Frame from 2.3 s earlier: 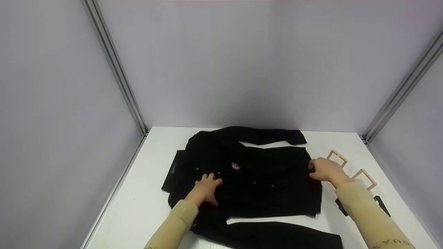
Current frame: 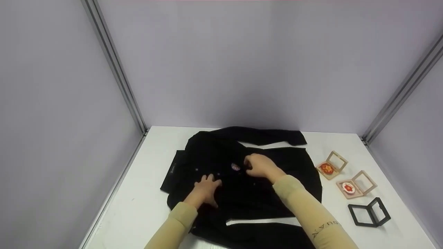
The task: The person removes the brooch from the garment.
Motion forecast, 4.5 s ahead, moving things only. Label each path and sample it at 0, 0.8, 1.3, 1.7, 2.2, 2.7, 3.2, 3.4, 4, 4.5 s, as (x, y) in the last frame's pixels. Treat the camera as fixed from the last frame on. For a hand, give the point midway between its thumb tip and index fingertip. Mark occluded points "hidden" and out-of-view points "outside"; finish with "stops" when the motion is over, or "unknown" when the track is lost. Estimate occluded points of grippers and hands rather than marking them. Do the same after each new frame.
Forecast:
right hand: (246, 168) (236, 171) (239, 171) (239, 168) (237, 167) (235, 168) (236, 169) (236, 170) (237, 168) (237, 165)

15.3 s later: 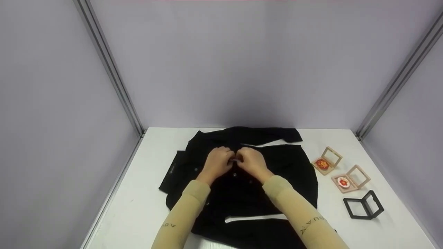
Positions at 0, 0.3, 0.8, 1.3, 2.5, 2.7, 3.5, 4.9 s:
small round purple and yellow brooch: (234, 160) (236, 158) (235, 158) (237, 159) (239, 163) (239, 163) (237, 165) (252, 163)
left hand: (231, 159) (233, 159) (233, 157) (233, 159) (232, 164) (232, 164) (233, 164) (219, 174)
right hand: (238, 161) (239, 158) (239, 158) (239, 160) (237, 165) (237, 164) (238, 164) (255, 163)

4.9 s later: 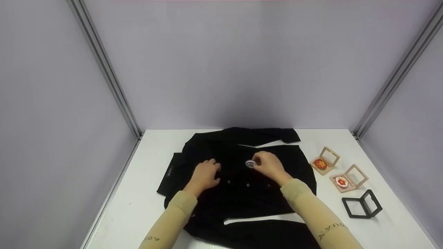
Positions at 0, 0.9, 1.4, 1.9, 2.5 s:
small round purple and yellow brooch: (251, 164) (262, 166) (279, 171) (299, 174) (312, 179)
left hand: (217, 175) (203, 193) stops
right hand: (253, 164) (265, 166) (281, 172) (302, 175) (315, 181)

